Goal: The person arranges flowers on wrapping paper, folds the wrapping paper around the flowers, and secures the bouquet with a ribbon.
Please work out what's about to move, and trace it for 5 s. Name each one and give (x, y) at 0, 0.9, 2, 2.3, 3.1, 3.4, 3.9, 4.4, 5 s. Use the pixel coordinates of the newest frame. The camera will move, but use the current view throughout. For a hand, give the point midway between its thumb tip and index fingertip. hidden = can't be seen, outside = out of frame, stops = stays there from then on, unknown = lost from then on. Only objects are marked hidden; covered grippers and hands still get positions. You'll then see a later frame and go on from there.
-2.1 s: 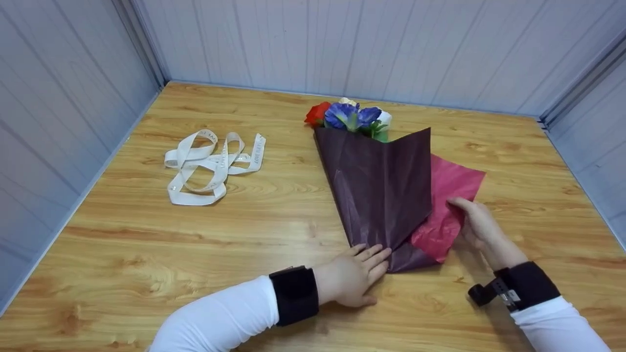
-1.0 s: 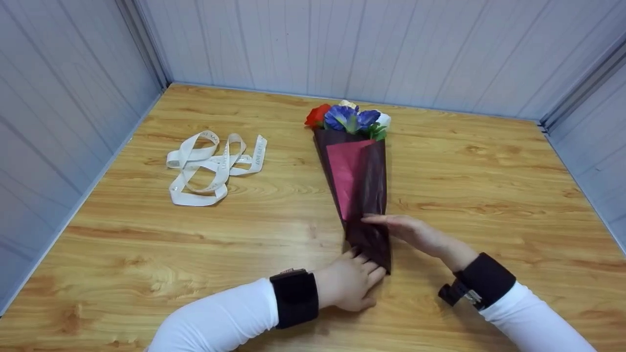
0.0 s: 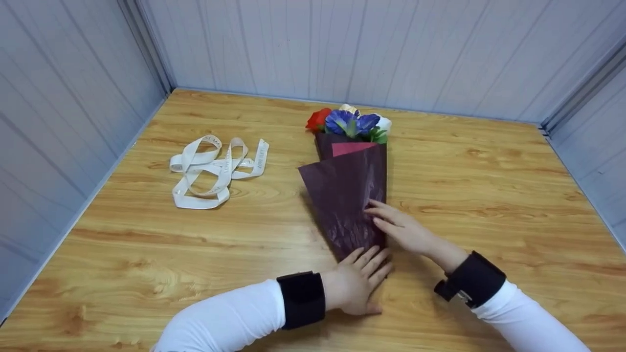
right hand: (367, 216) (368, 217) (351, 174) (347, 166) (324, 180) (311, 169) (325, 195) (352, 243) (343, 207)

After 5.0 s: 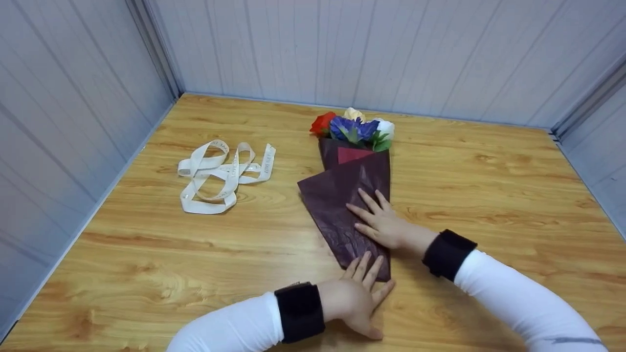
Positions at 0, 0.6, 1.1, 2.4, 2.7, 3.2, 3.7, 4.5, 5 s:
flower bouquet in maroon wrapping paper: (356, 194) (355, 195) (355, 193) (413, 167) (419, 163) (420, 160) (420, 159) (426, 157) (429, 156)
left hand: (388, 308) (387, 306) (358, 286) (346, 295) (345, 295) unknown
right hand: (349, 213) (354, 192) (352, 258) (396, 222) (403, 212) (404, 203) (404, 198) (412, 193) (399, 196)

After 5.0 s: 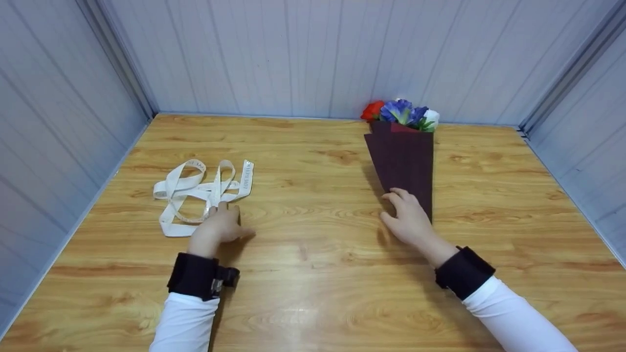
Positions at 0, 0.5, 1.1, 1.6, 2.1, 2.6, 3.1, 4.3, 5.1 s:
white printed ribbon: (200, 195) (199, 197) (199, 196) (199, 197) (199, 197) (202, 199) (207, 205) (314, 235) (328, 235)
left hand: (243, 218) (231, 215) (229, 208) (231, 207) (233, 207) (232, 221) (266, 209) (281, 238) (220, 227)
right hand: (379, 203) (380, 200) (405, 215) (397, 218) (409, 225) (392, 208) (366, 208) (367, 235) (450, 266)

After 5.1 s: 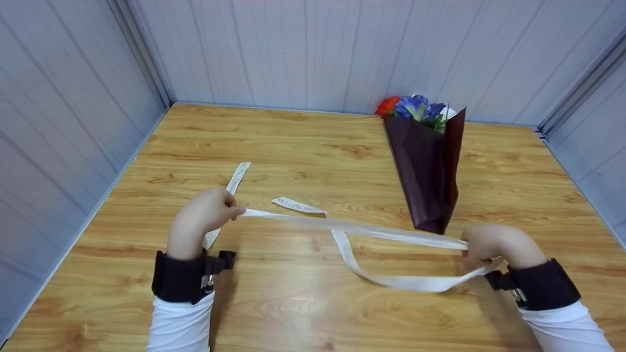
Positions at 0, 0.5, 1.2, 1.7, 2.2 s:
white printed ribbon: (342, 226) (343, 244) (335, 243) (341, 253) hidden
left hand: (236, 214) (237, 220) (241, 214) (242, 227) unknown
right hand: (463, 263) (447, 256) (406, 255) unknown

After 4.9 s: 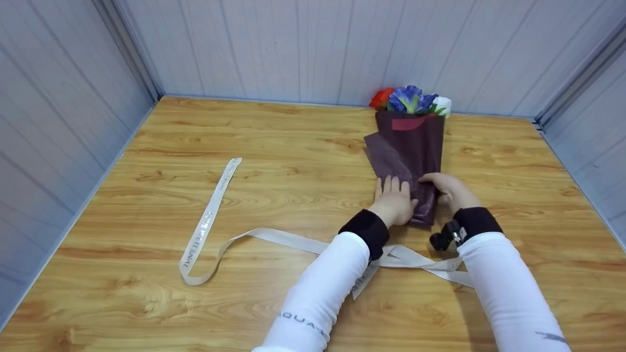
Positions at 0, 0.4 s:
left hand: (409, 189) (398, 168)
right hand: (412, 183) (399, 179)

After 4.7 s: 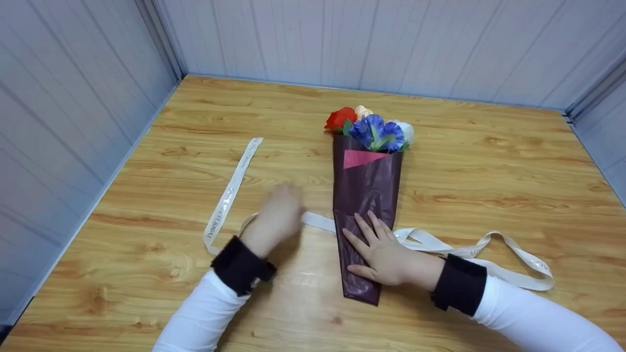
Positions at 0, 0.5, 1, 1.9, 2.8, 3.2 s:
white printed ribbon: (324, 223) (324, 223) (324, 223) (314, 220) (353, 202) (361, 203)
left hand: (302, 207) (379, 225) (354, 257) (267, 216) (347, 198) (379, 182)
right hand: (342, 246) (349, 254) (363, 205) (362, 224) stops

